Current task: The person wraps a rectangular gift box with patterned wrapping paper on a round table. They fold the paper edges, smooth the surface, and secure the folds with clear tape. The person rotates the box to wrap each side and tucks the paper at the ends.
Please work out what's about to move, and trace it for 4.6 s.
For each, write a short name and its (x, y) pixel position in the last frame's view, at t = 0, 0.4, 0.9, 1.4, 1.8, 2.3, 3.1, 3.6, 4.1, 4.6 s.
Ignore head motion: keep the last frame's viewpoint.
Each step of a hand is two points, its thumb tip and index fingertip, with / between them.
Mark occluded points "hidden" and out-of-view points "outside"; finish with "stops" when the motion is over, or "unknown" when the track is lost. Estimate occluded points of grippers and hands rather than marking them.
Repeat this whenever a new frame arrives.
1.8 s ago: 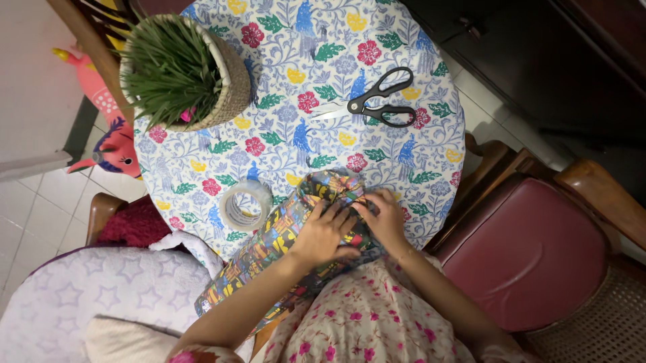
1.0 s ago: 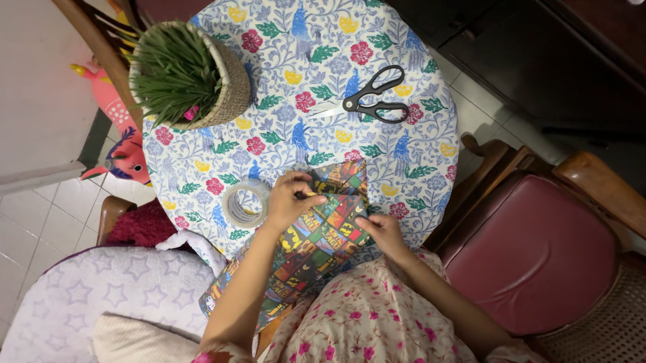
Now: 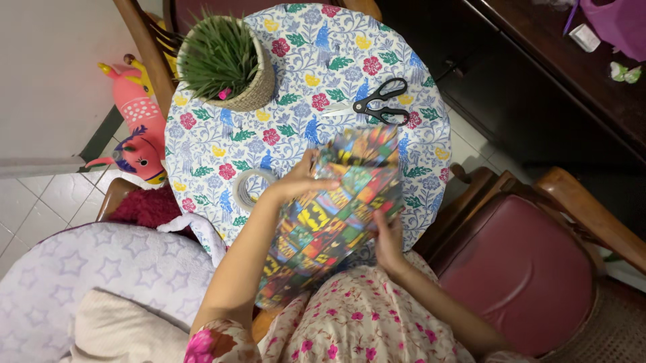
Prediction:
gift box wrapped in comic-print paper: (325, 222) (347, 160) (339, 264) (347, 262) (339, 264) (312, 265) (303, 257) (323, 229) (321, 237) (318, 239)
left hand: (337, 186)/(321, 155) (327, 211)/(278, 132) (316, 334)/(236, 264) (314, 337)/(292, 319) (303, 324)/(280, 318) (300, 308)/(279, 305) (270, 282)/(251, 294) (337, 178)/(327, 150) (361, 204)/(358, 195) (362, 202)/(355, 196)
right hand: (380, 213)/(381, 206) (420, 177)/(431, 149) (386, 235)/(383, 206) (418, 226)/(402, 201) (389, 268)/(393, 210) (357, 256)/(367, 246) (356, 225)/(356, 217) (367, 188)/(365, 191) (368, 191)/(382, 183) (361, 193)/(363, 192)

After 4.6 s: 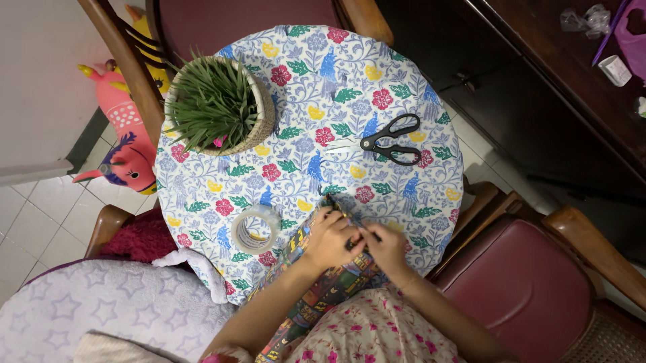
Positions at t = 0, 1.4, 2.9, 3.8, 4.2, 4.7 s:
gift box wrapped in comic-print paper: (318, 280) (334, 268) (292, 273) (283, 276) (283, 270) (288, 265)
left hand: (365, 242)/(357, 234) (362, 224)/(357, 220) (221, 320)/(225, 318) (203, 314)/(207, 314) stops
right hand: (363, 227)/(364, 225) (384, 242)/(382, 235) (362, 221)/(355, 201) (375, 234)/(359, 223) (386, 201)/(391, 204) (348, 203)/(344, 213)

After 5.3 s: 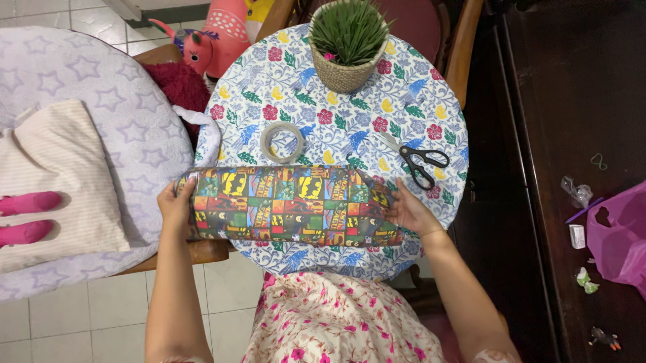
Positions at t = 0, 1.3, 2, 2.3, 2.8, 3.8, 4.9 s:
left hand: (192, 179)/(192, 182) (348, 197)/(331, 166) (349, 199)/(330, 166) (351, 203)/(333, 167) (350, 205)/(332, 169) (364, 248)/(360, 225) (280, 233)/(258, 232)
right hand: (402, 177)/(384, 191) (382, 219)/(383, 208) (383, 183)/(373, 178) (393, 176)/(388, 172) (386, 181)/(386, 174) (371, 162)/(370, 155) (298, 200)/(299, 171)

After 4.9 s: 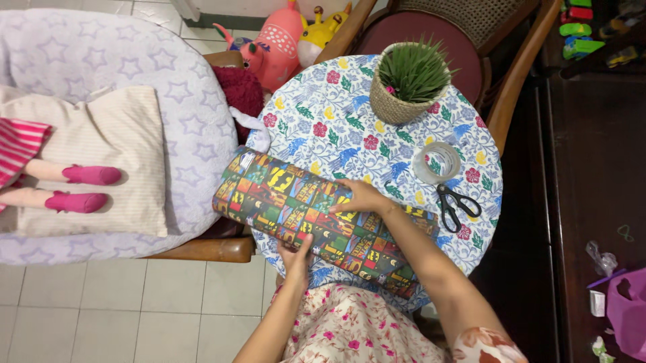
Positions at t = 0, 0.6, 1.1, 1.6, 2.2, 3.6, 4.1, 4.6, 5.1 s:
gift box wrapped in comic-print paper: (323, 222) (334, 168) (335, 158) (336, 168) (336, 153) (338, 166) (337, 160) (337, 159) (338, 154)
left hand: (310, 237)/(286, 233) (320, 168)/(296, 149) (332, 233)/(322, 227) (320, 231)/(299, 205) (351, 283)/(364, 247) (304, 240)/(301, 226) (322, 266)/(332, 254) (309, 285)/(325, 264) (340, 276)/(348, 244)
right hand: (334, 209)/(337, 182) (356, 175)/(370, 159) (373, 228)/(383, 223) (386, 237)/(388, 225) (386, 246)/(391, 239) (373, 248)/(372, 253) (380, 254)/(384, 254) (363, 278)/(358, 251) (358, 271)/(354, 242)

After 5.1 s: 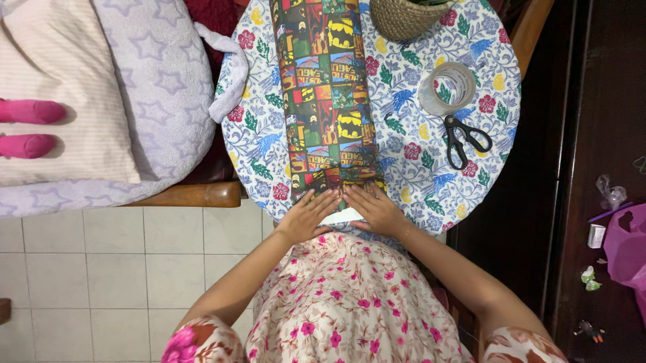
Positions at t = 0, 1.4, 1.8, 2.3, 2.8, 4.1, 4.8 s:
gift box wrapped in comic-print paper: (327, 96) (326, 109) stops
left hand: (333, 229)/(340, 197) (354, 231)/(353, 231) (364, 223)/(365, 208) (375, 150)/(377, 131) (380, 195)/(378, 129) (355, 227)/(363, 211) (350, 227)/(363, 208)
right hand: (351, 224)/(347, 194) (362, 215)/(345, 213) (357, 216)/(347, 212) (381, 217)/(360, 211) (380, 218)/(361, 212) (370, 230)/(380, 219) (370, 214)/(365, 197)

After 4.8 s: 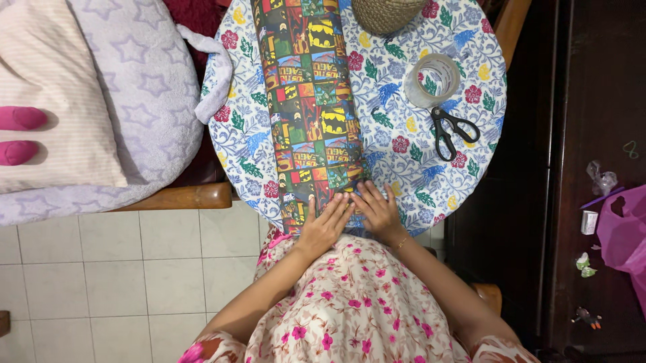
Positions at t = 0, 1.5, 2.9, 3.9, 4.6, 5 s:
gift box wrapped in comic-print paper: (311, 106) (303, 105) (306, 87) (305, 90) stops
left hand: (340, 222)/(352, 203) (349, 231)/(366, 186) (293, 180)/(267, 160) (284, 214)/(282, 212) (284, 207)/(299, 192) (283, 211)/(306, 198)
right hand: (359, 209)/(354, 193) (381, 208)/(378, 203) (364, 178)/(365, 175) (365, 204)/(355, 193) (368, 184)/(351, 183) (364, 182)/(344, 186)

